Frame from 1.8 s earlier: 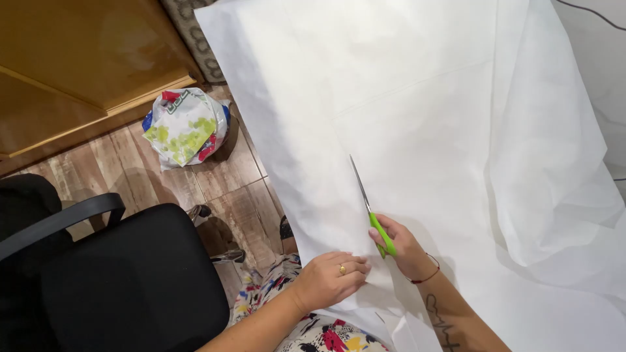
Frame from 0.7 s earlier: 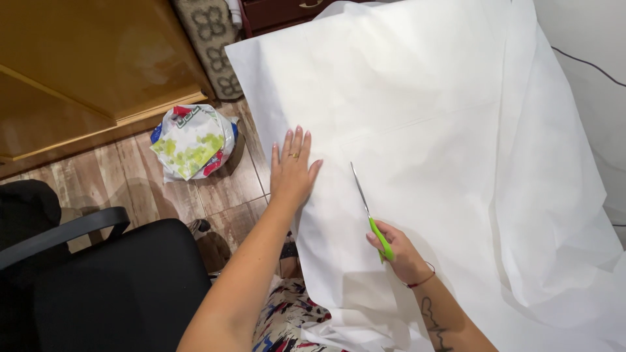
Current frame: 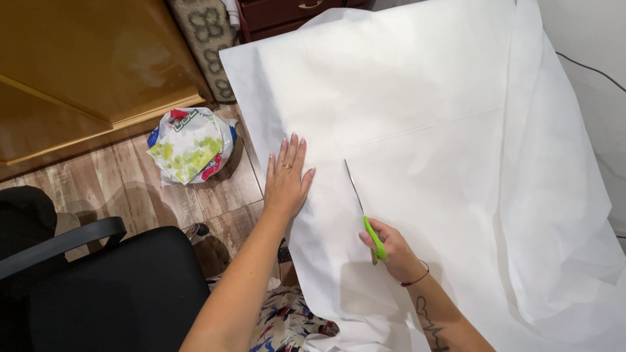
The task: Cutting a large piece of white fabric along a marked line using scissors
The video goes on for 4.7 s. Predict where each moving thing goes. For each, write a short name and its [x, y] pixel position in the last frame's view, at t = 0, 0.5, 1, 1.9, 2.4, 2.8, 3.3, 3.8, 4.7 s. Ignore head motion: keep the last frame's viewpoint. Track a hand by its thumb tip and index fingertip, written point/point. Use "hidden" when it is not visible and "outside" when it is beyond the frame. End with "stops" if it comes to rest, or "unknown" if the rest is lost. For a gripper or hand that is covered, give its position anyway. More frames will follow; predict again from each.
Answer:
green-handled scissors: [365, 217] [359, 197] [357, 198] [348, 173] [343, 150] [341, 150] [336, 126] [334, 128] [320, 98]
right hand: [361, 232]/[358, 223] [356, 210]/[351, 204] [351, 211]/[348, 204] [345, 184]/[341, 180] [342, 159]/[338, 159] [337, 161]/[336, 160] [333, 138]/[329, 144] [328, 139]/[326, 144] [317, 109]/[324, 122]

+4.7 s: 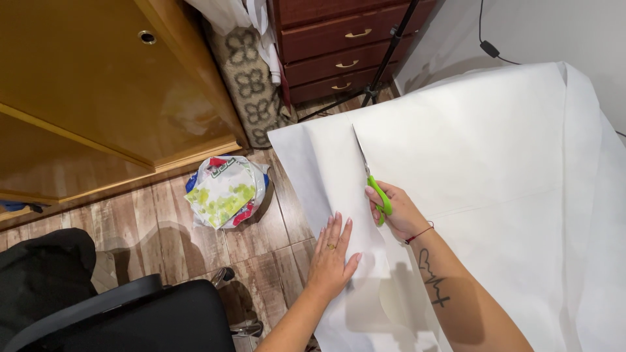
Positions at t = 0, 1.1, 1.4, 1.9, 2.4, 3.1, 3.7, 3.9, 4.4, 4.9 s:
green-handled scissors: [370, 177] [361, 163] [365, 173] [394, 218] [554, 307] [543, 342] [420, 289] [408, 274] [391, 252] [389, 251]
large white fabric sheet: [494, 220] [494, 220] [494, 220] [491, 206] [509, 229] [527, 263] [514, 239] [515, 230] [509, 202] [509, 202]
white fabric strip: [357, 244] [357, 244] [357, 244] [335, 193] [375, 254] [366, 321] [355, 296] [356, 298] [338, 224] [338, 224]
left hand: [359, 254]/[350, 222] [358, 256]/[354, 226] [363, 266]/[357, 236] [359, 261]/[354, 261] [379, 252]/[401, 220] outside [375, 263]/[365, 252] [374, 261]/[364, 261] [368, 266]/[362, 268] [366, 269]/[363, 270]
right hand: [366, 188]/[373, 201] [355, 172]/[363, 186] [359, 181]/[368, 193] [391, 236]/[387, 226] [551, 336]/[564, 313] outside/[539, 330] [430, 299]/[417, 302] [413, 287]/[404, 292] [392, 266]/[387, 272] [388, 270]/[378, 260]

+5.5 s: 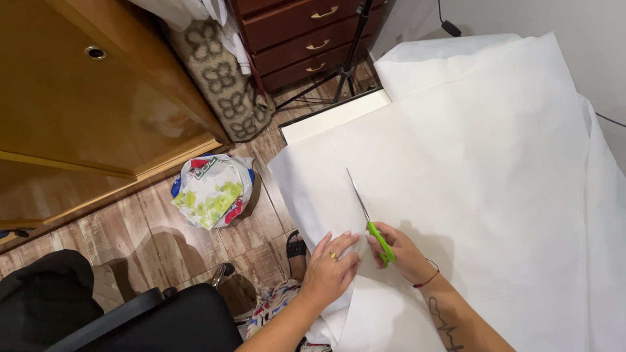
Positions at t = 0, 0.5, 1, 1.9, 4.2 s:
green-handled scissors: [370, 223] [363, 208] [354, 190] [392, 164] hidden
white fabric strip: [325, 215] [325, 215] [325, 215] [303, 211] [114, 3]
left hand: [357, 260]/[356, 261] [356, 263]/[355, 260] [354, 265]/[353, 265] [337, 252]/[325, 239] outside
right hand: [367, 238]/[366, 242] [359, 224]/[359, 229] [349, 204]/[348, 208] [386, 186]/[390, 159] unknown

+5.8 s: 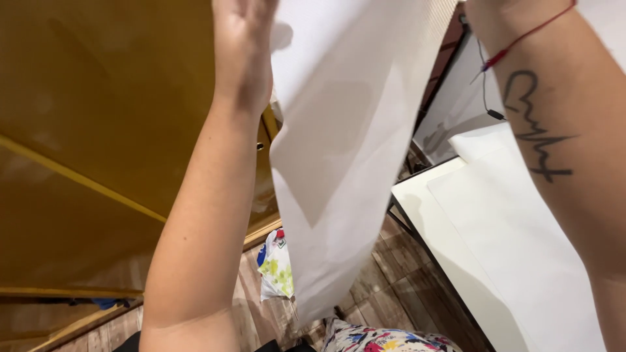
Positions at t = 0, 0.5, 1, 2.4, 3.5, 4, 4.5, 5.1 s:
white fabric strip: [342, 147] [350, 140] [402, 149] [353, 172] [342, 109] [279, 1] hidden hidden
left hand: outside [288, 98]/[242, 8] [376, 280]/[382, 260] [335, 167]/[338, 171] [335, 108]/[324, 110] [291, 37]/[280, 18] [287, 33]/[283, 39] [355, 108]/[352, 90]

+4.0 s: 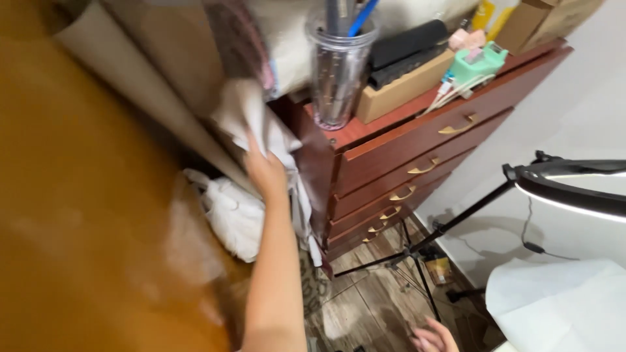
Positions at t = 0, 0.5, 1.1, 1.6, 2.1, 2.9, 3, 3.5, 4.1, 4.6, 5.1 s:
large white fabric sheet: [567, 308] [567, 308] [567, 308] [567, 308] outside outside outside outside outside outside outside
left hand: [267, 158]/[252, 139] [263, 136]/[258, 141] [356, 271]/[351, 252] outside outside outside outside outside outside outside outside

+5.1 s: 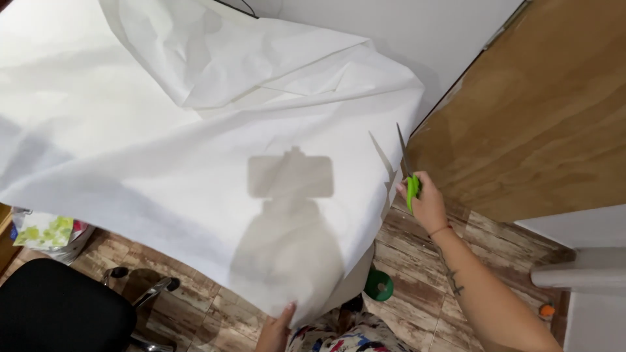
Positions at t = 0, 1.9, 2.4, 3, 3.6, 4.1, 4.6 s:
green-handled scissors: [410, 177] [521, 216] [499, 244] [471, 277] [362, 274] [345, 301] outside
large white fabric sheet: [210, 147] [229, 113] outside [199, 130] [191, 107] [191, 119] [184, 127]
left hand: [291, 296]/[292, 308] [181, 178]/[168, 129] outside [6, 159]/[44, 147] [67, 153]/[52, 117] [166, 250]/[182, 250] [173, 262]/[176, 261]
right hand: [397, 183]/[407, 181] [439, 248]/[452, 234] unknown

